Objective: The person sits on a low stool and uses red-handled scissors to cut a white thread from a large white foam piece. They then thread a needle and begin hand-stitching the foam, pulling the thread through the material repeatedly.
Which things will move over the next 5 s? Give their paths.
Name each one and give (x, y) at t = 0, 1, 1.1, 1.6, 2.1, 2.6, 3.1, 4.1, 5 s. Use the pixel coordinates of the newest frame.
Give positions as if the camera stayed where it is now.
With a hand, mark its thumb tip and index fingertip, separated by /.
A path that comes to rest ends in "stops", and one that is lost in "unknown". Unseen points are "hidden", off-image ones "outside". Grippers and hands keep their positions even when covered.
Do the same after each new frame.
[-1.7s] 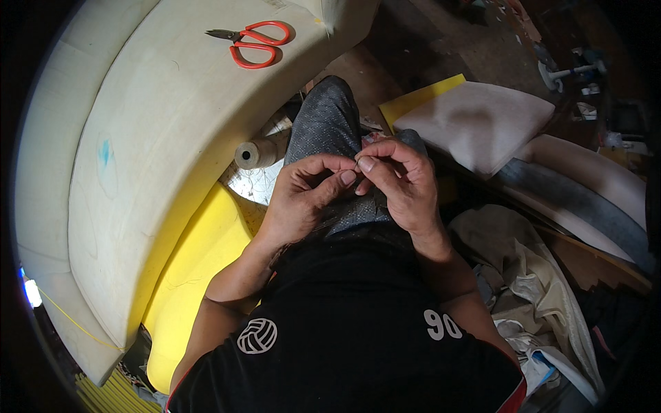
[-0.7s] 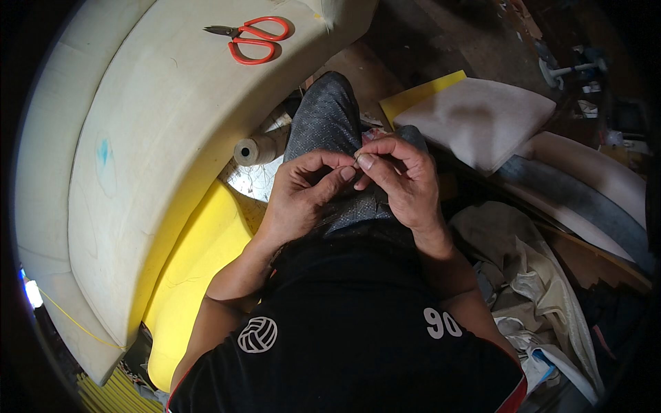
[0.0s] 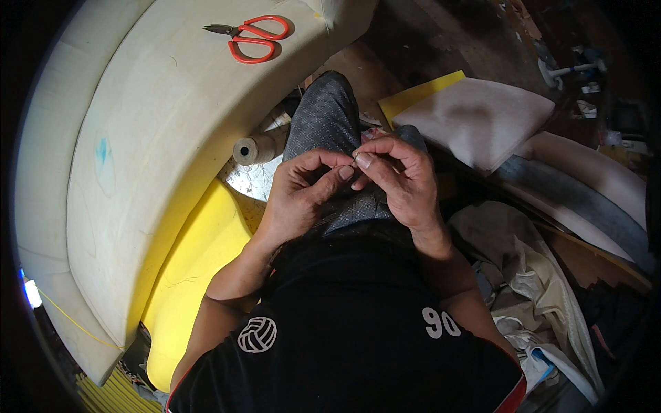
sewing needle: (354, 163) (353, 163) (353, 163) (353, 161) (352, 162) (346, 157) (349, 152) (344, 152) (348, 147)
white thread: hidden (351, 166) (351, 166) (351, 164) (350, 165) (344, 160) (346, 154) (340, 153) (342, 148)
right hand: (366, 159)/(359, 152) (366, 157)/(357, 151) (366, 157)/(357, 151) (367, 158)/(358, 151) (364, 158)/(357, 151) (360, 159)/(355, 149) (358, 158)/(358, 145) (351, 163)/(349, 143) (358, 158)/(357, 140)

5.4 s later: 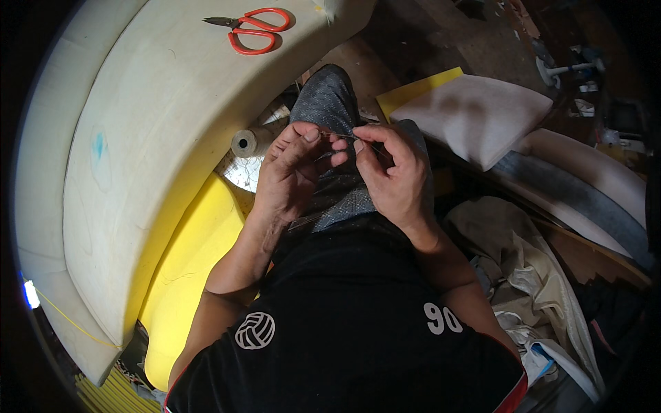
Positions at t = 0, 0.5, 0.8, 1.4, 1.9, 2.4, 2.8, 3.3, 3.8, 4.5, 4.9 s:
sewing needle: (349, 137) (342, 139) (345, 144) (334, 127) (344, 138) (347, 154) (337, 167) (338, 160) (339, 158) (343, 154) (392, 134)
white thread: (335, 134) (339, 143) (342, 152) (335, 140) (344, 149) (348, 172) (339, 174) (335, 165) (337, 165) (335, 156) (345, 154)
left hand: (310, 134)/(318, 133) (328, 141)/(331, 141) (331, 151)/(334, 152) (303, 132)/(312, 123) (334, 152)/(335, 111) (343, 165)/(352, 127) (328, 145)/(329, 122) (331, 148)/(326, 118) (333, 150)/(329, 119) (323, 152)/(331, 123) (294, 160)/(318, 135)
right hand: (361, 147)/(362, 133) (352, 147)/(351, 143) (356, 142)/(355, 140) (361, 143)/(350, 134) (359, 145)/(360, 136) (360, 149)/(361, 138) (364, 144)/(367, 139) (347, 163)/(346, 155) (347, 161)/(345, 161) (354, 156)/(356, 152) (406, 133)/(406, 132)

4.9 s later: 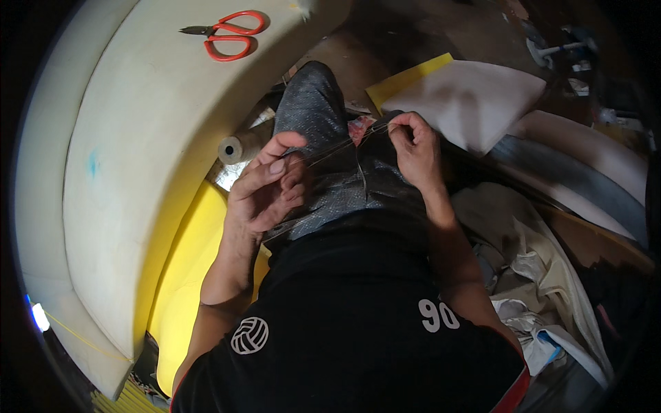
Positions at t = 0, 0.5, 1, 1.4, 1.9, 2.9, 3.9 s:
sewing needle: (379, 128) (450, 111) (473, 120) (461, 125) (460, 125) (458, 109) hidden
white thread: (330, 154) (294, 100) (293, 88) (277, 101) (282, 106) (335, 135) (268, 67)
left hand: (275, 166)/(298, 137) (125, 142)/(124, 102) (63, 146)/(62, 127) (51, 162)/(49, 153) (75, 161)/(70, 161) (293, 153)/(302, 157) (75, 64)/(96, 60)
right hand: (394, 126)/(394, 124) (466, 118)/(466, 119) (485, 127)/(485, 125) (480, 133)/(475, 127) (482, 138)/(476, 130) (482, 125)/(476, 111) (442, 118)/(442, 108)

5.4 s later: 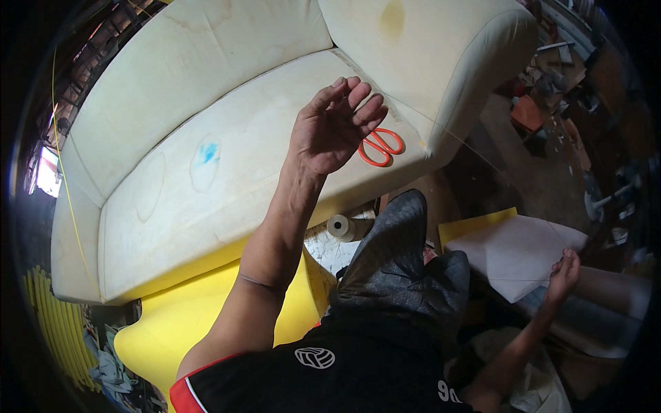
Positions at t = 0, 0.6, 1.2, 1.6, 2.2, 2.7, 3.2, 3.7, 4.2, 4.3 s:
sewing needle: hidden hidden (436, 223) (427, 231) (426, 243) (430, 234) (442, 224) (452, 215) (451, 221) (447, 224)
white thread: (460, 140) (459, 217) (435, 238) (429, 243) (424, 246) (429, 237) (425, 227) (448, 222) (447, 229) (445, 231)
left hand: (338, 83)/(350, 83) (412, 154)/(412, 167) (411, 219)/(417, 207) (420, 245)/(431, 234) (417, 241)/(422, 239) (421, 240)/(426, 233) (416, 223)/(426, 227) (423, 236)/(444, 220) (433, 273)/(444, 229) (433, 275)/(443, 232)
right hand: (570, 252)/(565, 249) (514, 286)/(515, 283) (440, 241)/(435, 239) (438, 248)/(431, 248) (431, 253)/(429, 251) (437, 245)/(440, 239) (432, 237)/(433, 228) (450, 224)/(453, 222) (455, 234)/(452, 228) (450, 235)/(447, 231)

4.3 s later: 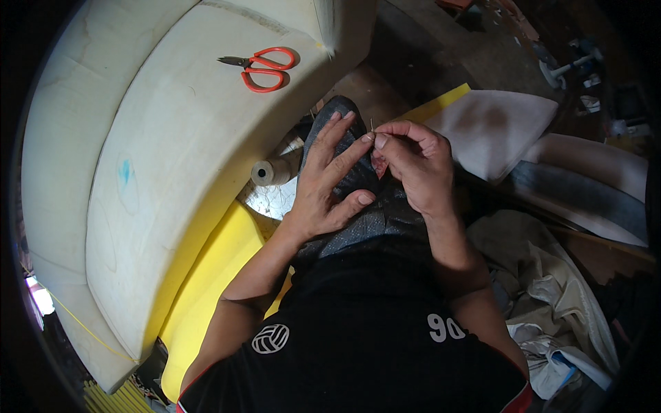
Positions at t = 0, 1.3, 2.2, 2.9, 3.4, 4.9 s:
sewing needle: (372, 126) (355, 154) (348, 163) (344, 166) (345, 170) hidden
white thread: (372, 136) (354, 155) (346, 165) (343, 168) (344, 172) (337, 164)
left hand: (376, 198)/(369, 137) (344, 166)/(345, 153) (339, 173)/(344, 160) (337, 173)/(337, 166) (337, 177)/(336, 176) (317, 156)/(325, 155)
right hand: (381, 139)/(376, 135) (365, 159)/(359, 155) (355, 166)/(353, 161) (354, 170)/(355, 163) (355, 172)/(356, 164) (359, 171)/(361, 162)

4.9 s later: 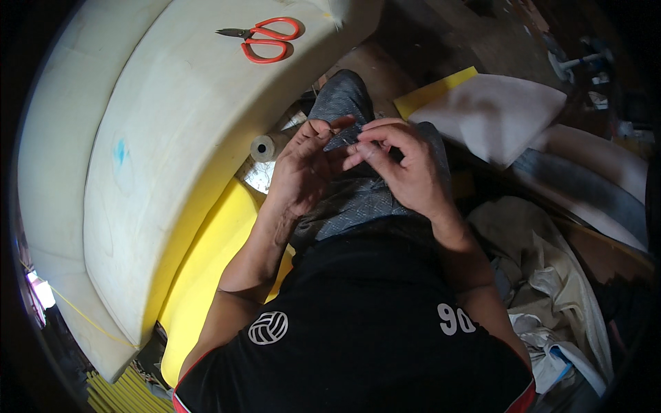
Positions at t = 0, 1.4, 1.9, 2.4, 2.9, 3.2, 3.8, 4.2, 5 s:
red-handled scissors: (258, 37) (258, 37) (258, 37) (258, 37) (258, 37) (258, 37) (258, 37) (257, 40) (369, 147)
white thread: (346, 139) (359, 132) (361, 139) (361, 133) (354, 146) (357, 147) (341, 152) (302, 159) (281, 123)
left hand: (324, 130)/(333, 129) (346, 143)/(353, 146) (350, 153)/(357, 153) (343, 152)/(351, 150) (348, 154)/(354, 153) (353, 155)/(357, 158) (331, 160)/(334, 160) (300, 156)/(303, 160) (275, 136)/(284, 138)
right hand: (369, 148)/(372, 138) (371, 144)/(365, 134) (372, 144)/(376, 136) (378, 131)/(380, 124) (363, 148)/(355, 145) (368, 141)/(362, 141) (351, 141)/(350, 136) (266, 36)/(265, 24) (357, 154)/(365, 126)

